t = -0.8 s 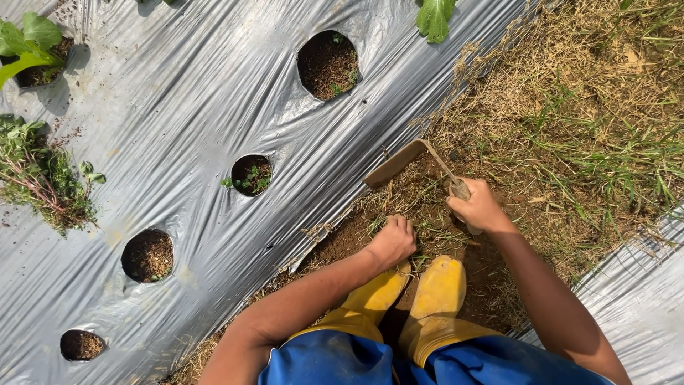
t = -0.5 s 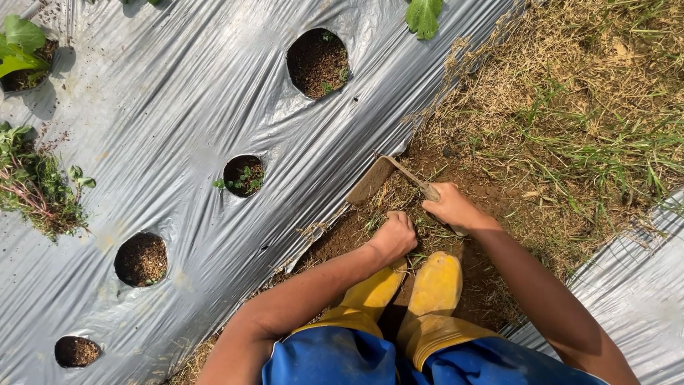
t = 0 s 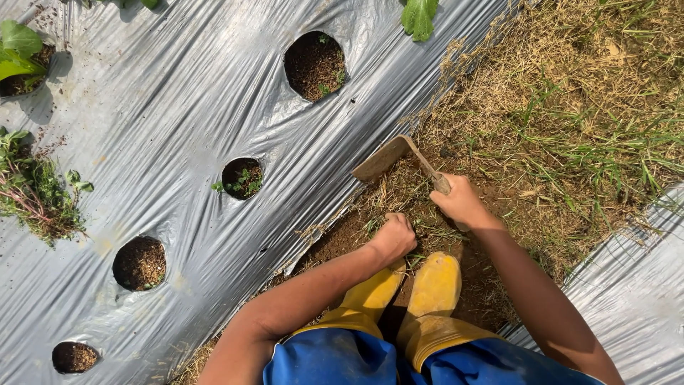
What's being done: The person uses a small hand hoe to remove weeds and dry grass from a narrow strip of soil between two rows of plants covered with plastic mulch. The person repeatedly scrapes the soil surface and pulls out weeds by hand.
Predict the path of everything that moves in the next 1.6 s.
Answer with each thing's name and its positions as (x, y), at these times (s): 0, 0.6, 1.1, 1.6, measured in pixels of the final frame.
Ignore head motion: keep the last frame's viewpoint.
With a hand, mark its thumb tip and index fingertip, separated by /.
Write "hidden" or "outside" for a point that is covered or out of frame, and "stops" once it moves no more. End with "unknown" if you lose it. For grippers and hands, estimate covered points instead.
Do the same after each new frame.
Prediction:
small hand hoe with wooden handle: (421, 157) (437, 162) (457, 161) (450, 184)
right hand: (435, 195)/(442, 201) (444, 203)/(448, 210) (459, 201)/(463, 208) (454, 224)/(455, 231)

